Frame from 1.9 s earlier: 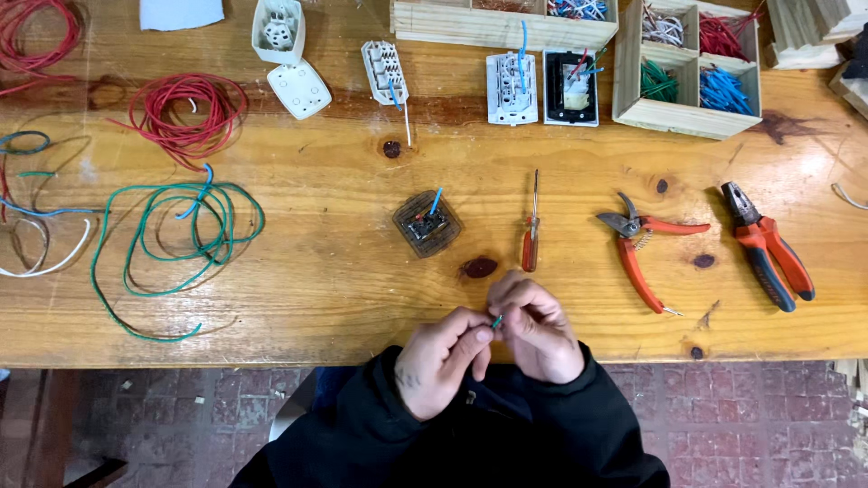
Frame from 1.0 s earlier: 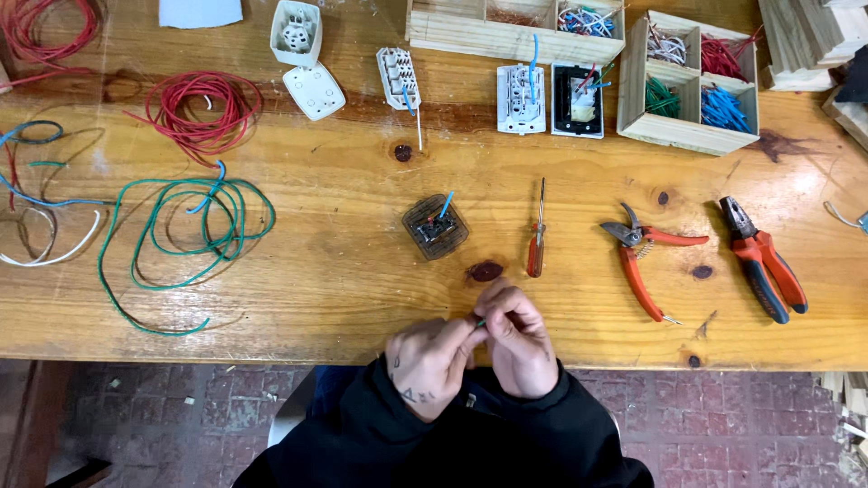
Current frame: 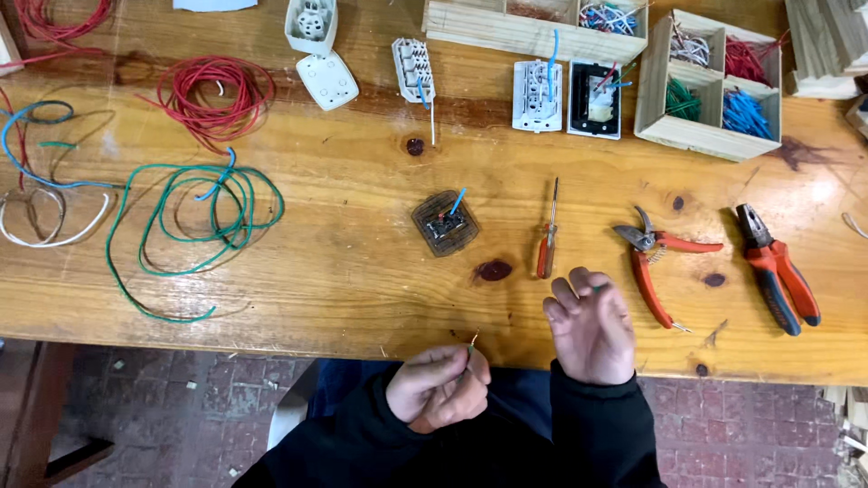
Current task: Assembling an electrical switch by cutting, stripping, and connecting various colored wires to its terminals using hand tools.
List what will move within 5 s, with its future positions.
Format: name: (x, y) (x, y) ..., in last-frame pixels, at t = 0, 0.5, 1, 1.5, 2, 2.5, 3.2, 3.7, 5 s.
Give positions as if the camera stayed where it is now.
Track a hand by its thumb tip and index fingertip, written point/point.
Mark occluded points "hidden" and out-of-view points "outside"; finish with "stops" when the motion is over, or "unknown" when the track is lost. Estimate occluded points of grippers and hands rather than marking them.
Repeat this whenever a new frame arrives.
short green wire: (471, 348) (452, 327) (453, 326) (473, 340) (478, 338) (477, 335) (481, 342) (480, 355) (478, 359)
left hand: (462, 357)/(486, 379) (446, 340)/(457, 341) (446, 339)/(457, 343) (473, 354)/(470, 345) (466, 345)/(471, 361) (475, 347)/(471, 343) (486, 354)/(473, 334) (480, 355)/(490, 362) (481, 345)/(489, 360)
right hand: (606, 296)/(595, 284) (572, 322)/(586, 329) (735, 306)/(720, 267) (491, 336)/(487, 333) (514, 321)/(510, 328) (494, 325)/(492, 334) (508, 326)/(503, 336) (503, 333)/(503, 342) (522, 317)/(512, 329)

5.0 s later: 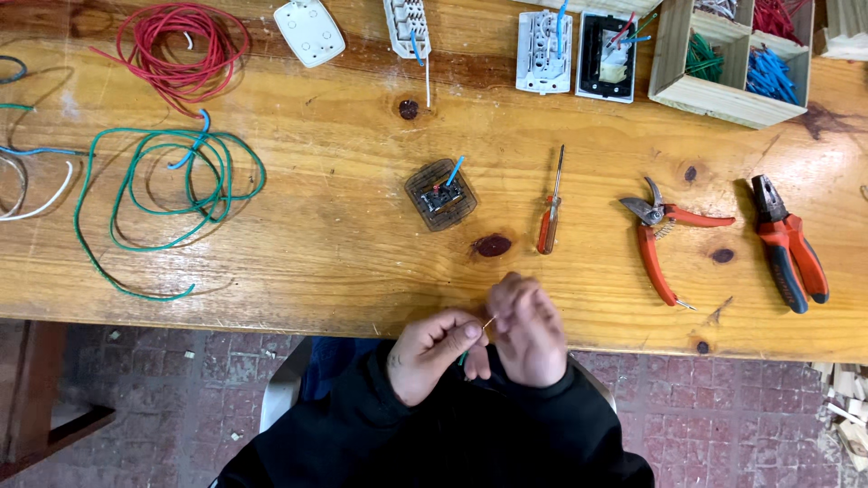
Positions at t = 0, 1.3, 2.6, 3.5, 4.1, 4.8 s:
short green wire: (475, 342) (486, 196) (480, 210) (469, 208) (467, 211) (488, 212)
dark translucent electrical switch: (441, 194) (439, 187) (438, 199) (440, 199) (443, 200) (475, 233)
left hand: (478, 328)/(486, 343) (445, 200)/(440, 173) (448, 215)/(443, 183) (448, 213)/(445, 182) (454, 215)/(442, 185) (455, 263)/(443, 222)
right hand: (522, 300)/(511, 311) (477, 194)/(476, 190) (465, 207)/(470, 201) (452, 195)/(451, 193) (461, 219)/(469, 208) (472, 260)/(490, 233)

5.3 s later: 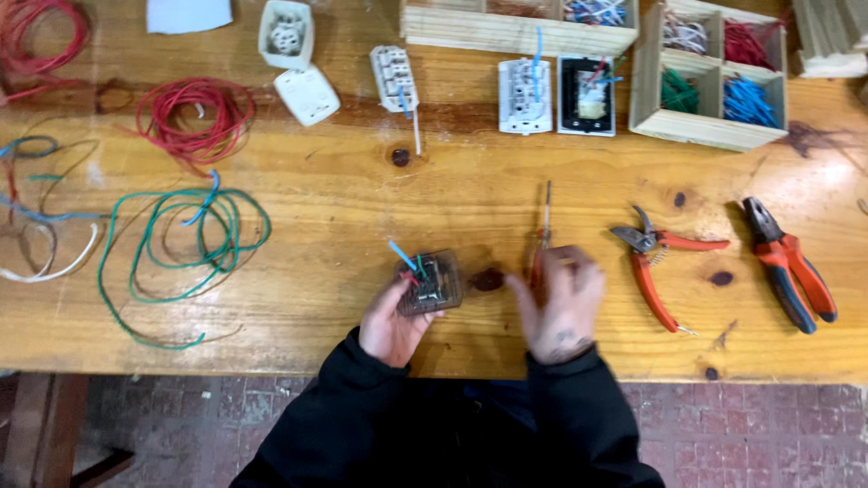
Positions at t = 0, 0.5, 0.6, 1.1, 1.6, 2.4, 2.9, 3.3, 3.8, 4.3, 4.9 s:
short green wire: (420, 266) (429, 278) (431, 270) (425, 265) (433, 270) (439, 278) (441, 267) (448, 271) (443, 272) (439, 263) (426, 255)
dark translucent electrical switch: (429, 283) (421, 271) (421, 267) (421, 273) (431, 272) (431, 270) (430, 267) (433, 268) (433, 270) (433, 267) (422, 265)
orange-handled screwdriver: (544, 241) (506, 311) (494, 328) (479, 322) (484, 321) (478, 317) (484, 310) (490, 312) (480, 312) stops
left hand: (410, 277)/(426, 262) (405, 281)/(409, 239) (405, 276)/(412, 238) (415, 283)/(400, 266) (423, 288)/(420, 257) (423, 285)/(425, 247) (422, 280)/(419, 237) (426, 284)/(425, 243) (427, 285)/(428, 246) (426, 284)/(424, 244) (413, 277)/(410, 239)
right hand: (498, 286)/(525, 256) (522, 333)/(520, 307) (499, 349)/(509, 319) (481, 340)/(486, 317) (488, 338)/(495, 315) (488, 314)/(482, 327) (485, 314)/(496, 312) (492, 313)/(495, 317) (485, 310)/(490, 327) (477, 315)/(482, 311) (510, 295)/(488, 283)

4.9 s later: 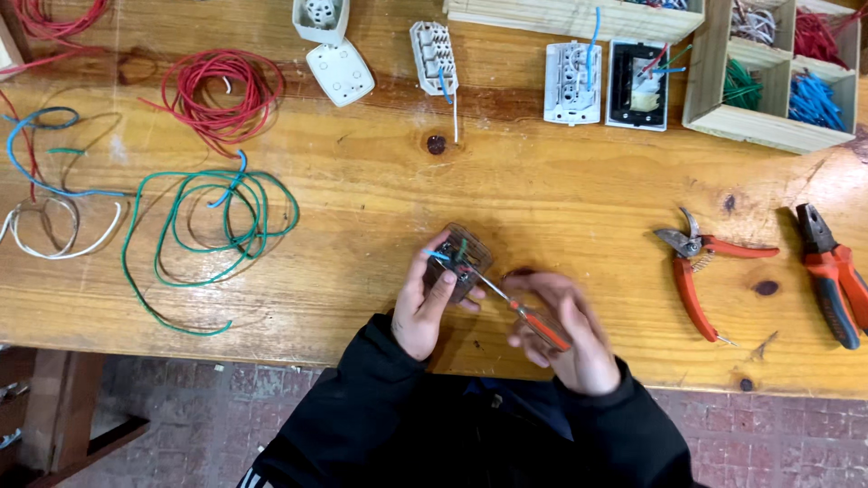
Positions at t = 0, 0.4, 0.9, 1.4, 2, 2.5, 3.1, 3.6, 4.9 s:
short green wire: (462, 251) (464, 249) (465, 252) (466, 264) (472, 269) (447, 255) (459, 245) hidden (490, 284)
dark translucent electrical switch: (457, 262) (457, 262) (460, 265) (460, 259) (464, 263) (454, 263) (469, 282) (496, 274) (476, 269)
orange-handled screwdriver: (521, 312) (518, 303) (516, 309) (509, 313) (508, 314) (556, 334) (613, 274) stops
left hand: (449, 273)/(445, 233) (451, 274)/(448, 236) (449, 273)/(451, 238) (445, 272)/(447, 233) (451, 277)/(455, 242) (439, 270)/(443, 236) (421, 276)/(463, 261) (478, 292)/(472, 282) (446, 276)/(467, 255)
right hand: (556, 301)/(529, 284) (525, 322)/(522, 299) (515, 326)/(525, 293) (528, 300)/(506, 307) (511, 328)/(513, 315) (557, 333)/(545, 322) (533, 303)/(554, 270) (509, 288)/(516, 286) (480, 304)/(474, 303)

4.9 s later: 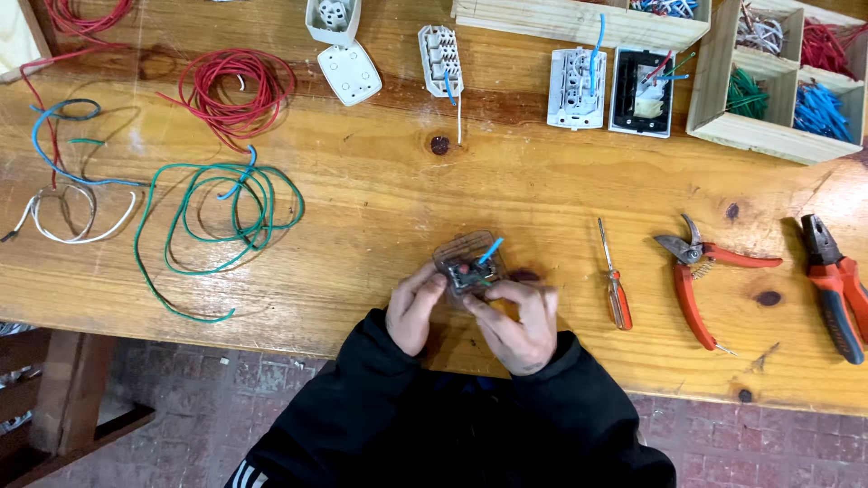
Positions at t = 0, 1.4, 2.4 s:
dark translucent electrical switch: (471, 266) (500, 189) (508, 70)
left hand: (442, 274)/(464, 253) (436, 269)/(444, 245) (444, 277)/(454, 270)
right hand: (474, 301)/(468, 300) (525, 212)/(506, 241) (548, 318)/(539, 313)

